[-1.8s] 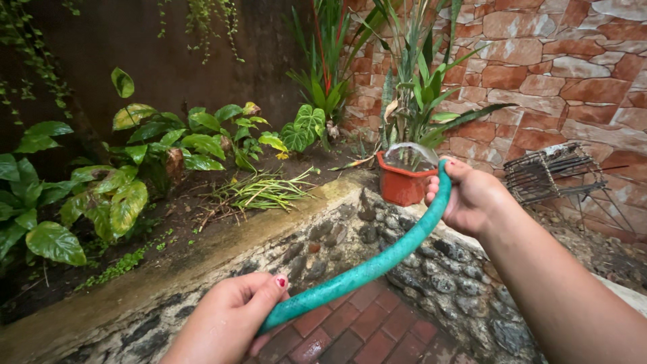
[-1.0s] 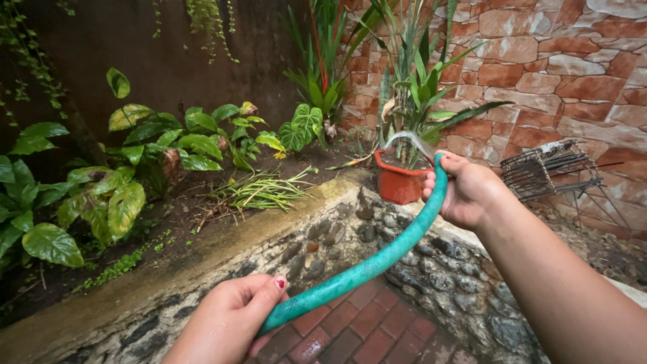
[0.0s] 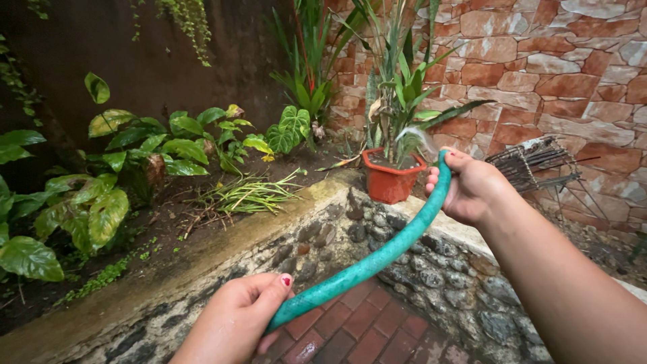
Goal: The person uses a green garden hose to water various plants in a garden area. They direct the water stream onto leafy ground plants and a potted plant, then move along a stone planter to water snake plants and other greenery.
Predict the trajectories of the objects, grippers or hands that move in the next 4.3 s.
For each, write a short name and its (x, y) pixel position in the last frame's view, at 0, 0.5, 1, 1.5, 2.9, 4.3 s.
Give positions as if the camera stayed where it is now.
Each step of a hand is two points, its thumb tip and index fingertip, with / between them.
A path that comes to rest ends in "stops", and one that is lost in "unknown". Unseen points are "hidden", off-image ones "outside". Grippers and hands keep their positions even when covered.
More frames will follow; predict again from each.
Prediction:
green garden hose: (382, 258) (385, 258) (403, 263) (406, 271) (383, 284) (356, 284)
left hand: (289, 282)/(291, 314) (290, 282)/(294, 312) (309, 283)/(307, 316) (310, 288)/(308, 322) (279, 314)/(279, 338) (253, 320)/(253, 349)
right hand: (450, 153)/(441, 149) (456, 155)/(447, 153) (477, 164)/(468, 163) (480, 171)/(471, 170) (444, 158)/(435, 154) (411, 171)/(402, 170)

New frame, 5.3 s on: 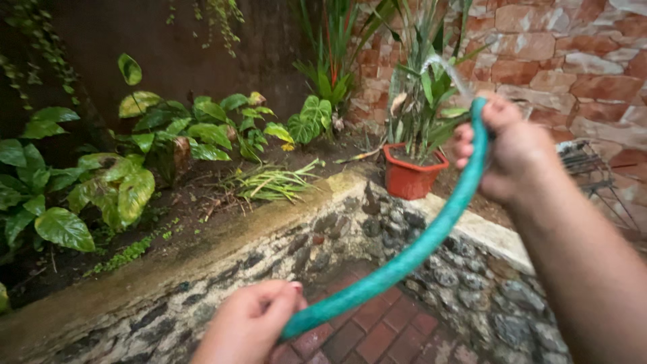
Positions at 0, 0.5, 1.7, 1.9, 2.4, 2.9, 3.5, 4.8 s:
green garden hose: (417, 254) (512, 236) outside outside outside outside outside outside
left hand: (297, 289)/(300, 319) (356, 286)/(360, 315) outside outside outside outside outside outside
right hand: (491, 98)/(471, 99) (628, 37)/(610, 67) outside outside outside outside outside outside

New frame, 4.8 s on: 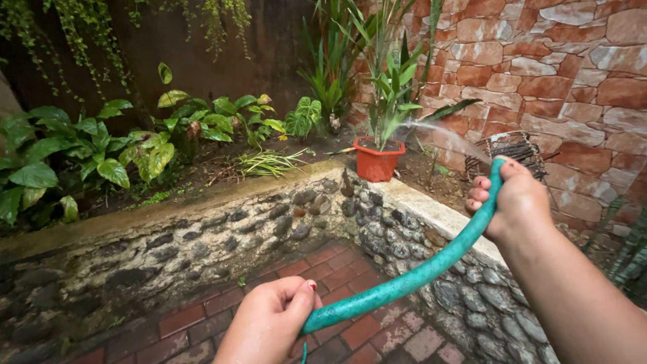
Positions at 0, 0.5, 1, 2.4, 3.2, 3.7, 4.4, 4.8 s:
green garden hose: (433, 268) (448, 246) (488, 229) (512, 180) (492, 209) (485, 208) stops
left hand: (313, 288)/(316, 315) (327, 280)/(331, 312) (355, 278)/(362, 306) (433, 212)/(437, 231) (439, 227)/(440, 244) (436, 216)/(434, 233) stops
right hand: (508, 165)/(499, 161) (529, 108)/(514, 101) (576, 72)/(555, 65) (556, 87)/(548, 85) (507, 142)/(501, 142) (506, 147)/(502, 147) (509, 151)/(504, 149) (508, 153)/(502, 151)

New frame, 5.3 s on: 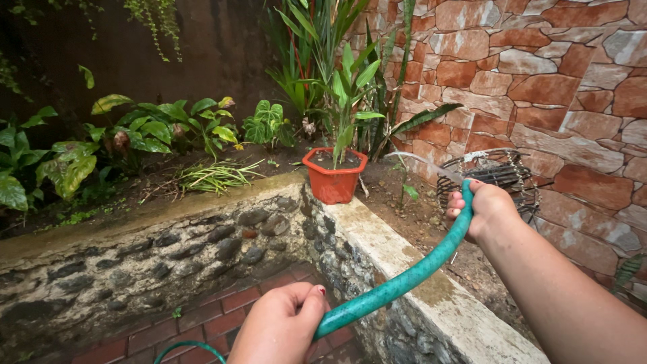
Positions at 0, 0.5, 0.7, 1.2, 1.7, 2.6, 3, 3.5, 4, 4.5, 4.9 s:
green garden hose: (417, 274) (413, 276) (412, 277) (412, 269) (428, 235) (430, 249) (427, 258) (425, 260) (416, 278) stops
left hand: (321, 290)/(322, 323) (318, 293)/(316, 322) (316, 295)/(313, 322) (313, 292)/(312, 318) (310, 284)/(314, 309) (313, 289)/(317, 316) (312, 296)/(315, 320) (311, 298)/(313, 322) (311, 303)/(310, 329) (312, 304)/(312, 332) (319, 300)/(317, 326)
right hand: (475, 185)/(466, 182) (469, 185)/(462, 184) (466, 187)/(459, 185) (469, 165)/(461, 166) (503, 94)/(491, 93) (503, 121)/(493, 117) (489, 131)/(479, 128) (490, 120)/(481, 115) (462, 157)/(455, 159) (451, 178)/(443, 178) (458, 183)/(451, 185)

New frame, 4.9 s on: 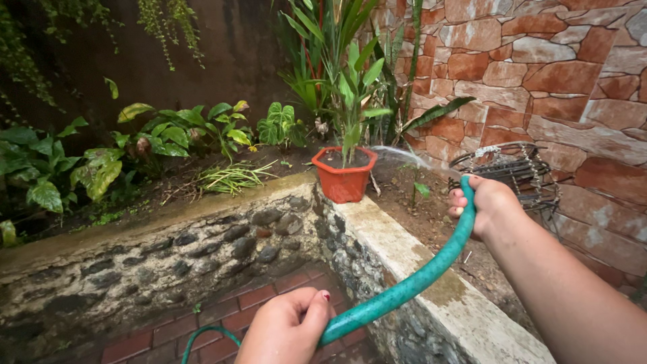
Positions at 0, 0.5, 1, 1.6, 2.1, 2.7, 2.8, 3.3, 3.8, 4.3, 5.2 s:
right hand: (473, 179)/(465, 181) (472, 182)/(465, 183) (475, 180)/(467, 180) (474, 180)/(466, 180) (477, 175)/(469, 173) (475, 173)/(466, 172) (475, 172)/(466, 172) (475, 172)/(467, 173) (481, 174)/(474, 173) (484, 178)/(475, 177) (496, 176)/(487, 174)

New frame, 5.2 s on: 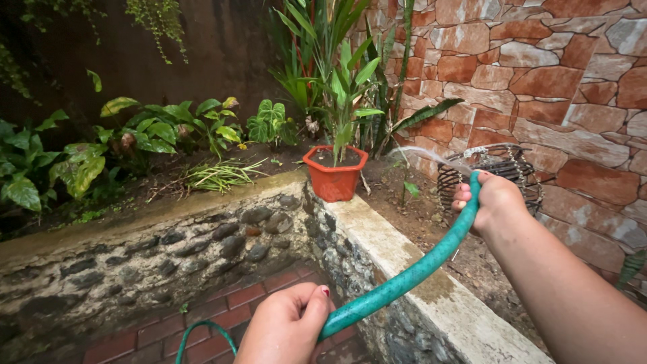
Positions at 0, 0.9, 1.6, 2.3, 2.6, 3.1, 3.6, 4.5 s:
green garden hose: (422, 270) (423, 271) (423, 270) (424, 298) (424, 305) (425, 304) (426, 304) (421, 294)
left hand: (325, 292)/(327, 320) (326, 293)/(328, 322) (326, 292)/(328, 320) (333, 308)/(329, 333) (334, 312)/(328, 337) (333, 313)/(329, 337) (332, 314)/(329, 337) (320, 311)/(320, 334)
right hand: (483, 175)/(474, 173) (483, 176)/(475, 174) (483, 175)/(475, 175) (482, 219)/(473, 220) (480, 231)/(473, 230) (484, 227)/(477, 227) (485, 229)/(476, 228) (489, 200)/(479, 196)

